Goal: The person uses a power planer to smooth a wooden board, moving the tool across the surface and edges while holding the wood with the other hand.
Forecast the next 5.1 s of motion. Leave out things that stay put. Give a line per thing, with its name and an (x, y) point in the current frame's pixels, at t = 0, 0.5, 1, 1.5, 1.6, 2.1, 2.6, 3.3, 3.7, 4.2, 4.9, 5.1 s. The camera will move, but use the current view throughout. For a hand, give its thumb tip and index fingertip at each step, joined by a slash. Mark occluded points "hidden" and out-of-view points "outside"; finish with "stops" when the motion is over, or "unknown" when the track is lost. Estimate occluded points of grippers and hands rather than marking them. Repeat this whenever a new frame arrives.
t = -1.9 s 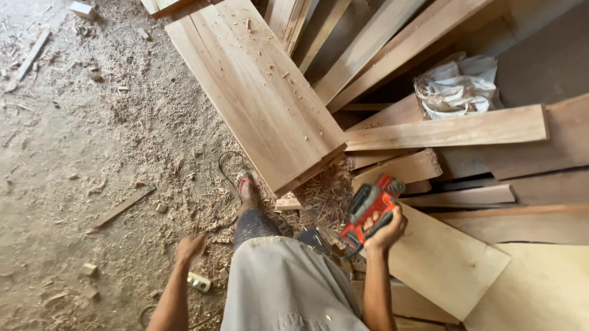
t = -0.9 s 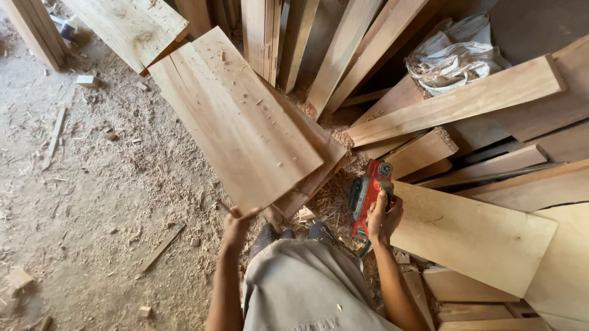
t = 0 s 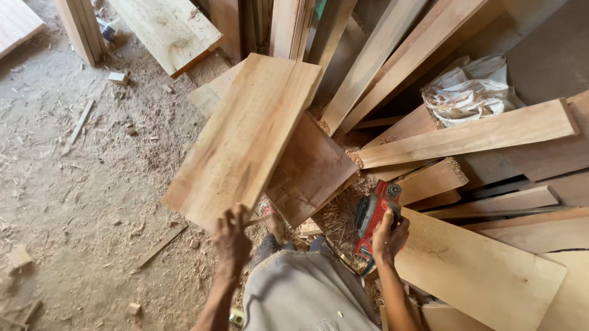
red electric hand planer: (377, 219) (377, 219) (375, 219) (373, 216) (373, 216) (371, 216) (371, 216) (434, 270) (366, 275) (285, 258) (180, 124) (164, 94)
wide wooden board: (244, 143) (257, 138) (258, 141) (260, 145) (258, 142) (267, 129) (270, 124) (266, 132) stops
thin wooden stick: (256, 221) (232, 203) (234, 212) (236, 222) (236, 213) (244, 208) (252, 226) (262, 249) (241, 238) (227, 242) (247, 217) (252, 216)
left hand: (235, 232)/(243, 208) (231, 198)/(237, 194) (202, 184)/(203, 207) (239, 218)/(250, 234) (240, 209)/(250, 219) (252, 195)/(266, 197) (258, 192)/(269, 192) (254, 246)/(260, 244) (205, 246)/(225, 239) (232, 229)/(248, 222) (258, 213)/(242, 200) (263, 215)/(250, 204)
right hand: (388, 210)/(390, 216) (387, 209)/(392, 215) (388, 209)/(394, 216) (386, 206)/(391, 213) (385, 206)/(391, 212) (382, 206)/(386, 212) (382, 205)/(385, 210) (493, 282)/(460, 266) (396, 269)/(381, 270) (296, 249)/(296, 259) (176, 99)/(188, 120) (156, 65)/(166, 91)

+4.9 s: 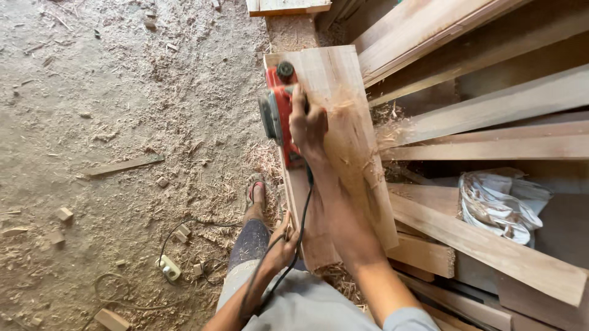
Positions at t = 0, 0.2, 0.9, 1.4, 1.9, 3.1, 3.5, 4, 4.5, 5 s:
red electric hand planer: (283, 112) (276, 66) (346, 251) (337, 205) (299, 65) (369, 205) (344, 80) (353, 113) (395, 252) (379, 126)
thin wooden stick: (286, 226) (286, 223) hidden hidden hidden hidden (291, 154) stops
left hand: (300, 228)/(287, 206) (299, 230)/(286, 208) (282, 229)/(284, 221) (279, 197)/(280, 186) (292, 194)/(290, 180) (290, 156)/(288, 150) (296, 150)/(299, 156) (294, 148)/(293, 146) (290, 152)/(288, 151) (292, 151)/(290, 151)
right hand: (299, 89)/(290, 111) (290, 34)/(277, 62) (364, 270)/(351, 275) (360, 201)/(342, 203) (312, 36)/(297, 61) (393, 212)/(377, 220) (362, 60)/(344, 65) (371, 107)/(359, 102) (419, 268)/(405, 275) (395, 117)/(377, 118)

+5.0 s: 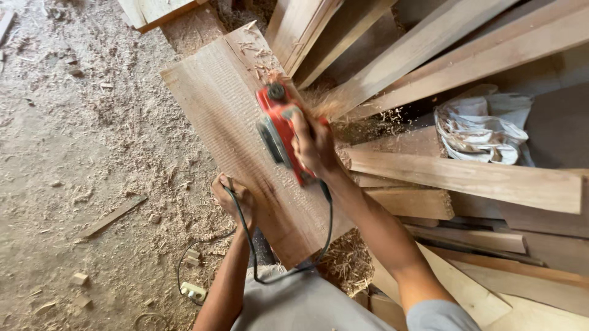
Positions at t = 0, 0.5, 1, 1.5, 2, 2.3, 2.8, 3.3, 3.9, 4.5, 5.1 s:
red electric hand planer: (287, 131) (224, 33) (352, 210) (370, 211) (278, 66) (242, 17) (319, 171) (396, 278) (389, 280) (373, 278) (376, 281)
thin wooden stick: (228, 184) (234, 186) (226, 190) (222, 184) (228, 180) (227, 181) (223, 184) (210, 314) (236, 233) (339, 275) (348, 254)
left hand: (225, 178)/(226, 176) (228, 180)/(231, 179) (224, 183)/(228, 183) (225, 182)/(227, 181) (224, 177)/(230, 180) (224, 178)/(228, 179) (220, 183)/(222, 183) (205, 304)/(197, 296) (242, 243)/(248, 236) (341, 264)/(344, 265) (353, 250)/(348, 252)
right hand: (298, 116)/(284, 120) (220, 3)/(216, 27) (369, 219)/(359, 226) (392, 214)/(382, 224) (280, 37)/(272, 58) outside/(237, 7) (341, 166)/(323, 167) (407, 275)/(403, 281) (344, 325)/(362, 297) (320, 314)/(342, 287) (322, 313)/(343, 287)

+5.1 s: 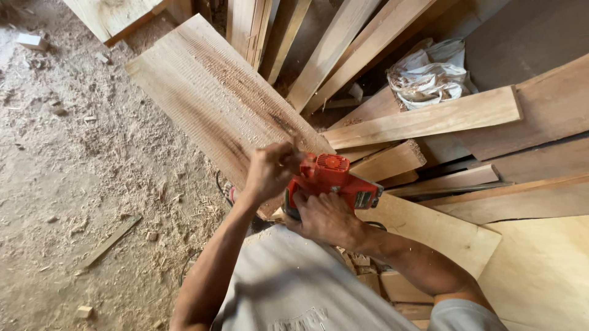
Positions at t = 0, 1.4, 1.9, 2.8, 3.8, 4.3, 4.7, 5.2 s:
red electric hand planer: (329, 184) (429, 188) (439, 205) (369, 174) (331, 144) (306, 119) (284, 97) (252, 66)
thin wooden stick: (296, 158) (236, 119) (190, 156) (103, 225) (190, 134) stops
left hand: (299, 154)/(296, 157) (232, 125)/(234, 128) (351, 204)/(351, 209) (109, 231)/(120, 221) (195, 140)/(200, 140) (210, 141)/(198, 140) stops
right hand: (283, 216)/(304, 198) (471, 182)/(458, 193) (480, 201)/(470, 201) (394, 168)/(383, 178) (350, 134)/(341, 146) (320, 103)/(319, 122) (298, 78)/(298, 99) (257, 39)/(264, 62)

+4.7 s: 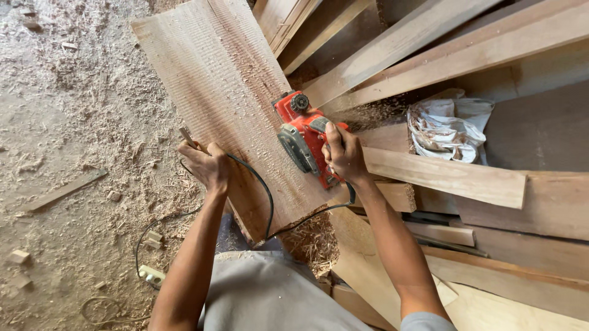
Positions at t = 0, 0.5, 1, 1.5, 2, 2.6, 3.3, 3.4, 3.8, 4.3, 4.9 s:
red electric hand planer: (308, 138) (283, 93) (254, 49) outside (247, 18) (340, 247) (317, 201) (311, 191) (293, 151) (268, 102) (224, 20)
thin wooden stick: (189, 139) (188, 138) (188, 142) (187, 141) (191, 145) (187, 148) (190, 147) (191, 146) (193, 147) (195, 146) (200, 147)
left hand: (210, 150)/(198, 146) (208, 150)/(197, 145) (209, 151)/(198, 149) (206, 149)/(194, 145) (209, 157)/(201, 152) (207, 159)/(199, 154) (211, 158)/(202, 152) (212, 158)/(203, 153) (213, 157)/(205, 153) (215, 158)/(206, 154) (217, 159)/(210, 155)
right hand: (330, 126)/(322, 143) (298, 68)/(297, 92) (265, 13)/(265, 44) outside (274, 4)/(264, 23) (366, 256)/(351, 256) (333, 199)/(331, 212) (328, 186)/(326, 200) (309, 138)/(304, 149) (276, 78)/(274, 91) outside

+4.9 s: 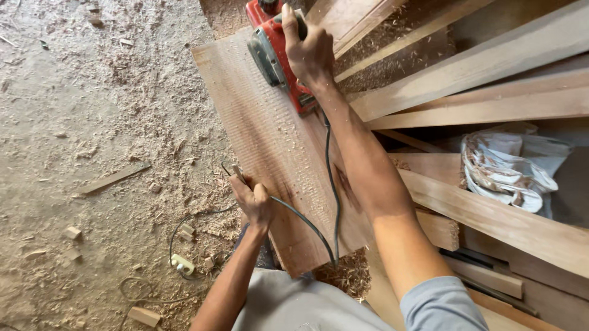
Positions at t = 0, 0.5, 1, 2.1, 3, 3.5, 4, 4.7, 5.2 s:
red electric hand planer: (282, 55) (281, 43) (367, 280) (328, 230) (282, 123) (247, 65) (239, 49) (365, 312) (337, 317)
thin wooden stick: (239, 175) (240, 183) (236, 183) (241, 190) (251, 194) (246, 197) (240, 201) (222, 301) (238, 235)
left hand: (255, 188)/(248, 184) (254, 193)/(249, 187) (256, 197)/(245, 183) (262, 201)/(245, 172) (266, 203)/(246, 178) (260, 208)/(236, 180) (254, 210)/(239, 186) (224, 307)/(232, 286) (223, 228)/(247, 229)
right hand: (286, 10)/(282, 25) (296, 11)/(286, 28) (390, 296)/(373, 291) (343, 226)/(340, 233) (285, 96)/(283, 104) (246, 25)/(253, 53) (254, 24)/(251, 51) (386, 327)/(373, 324) (354, 328)/outside

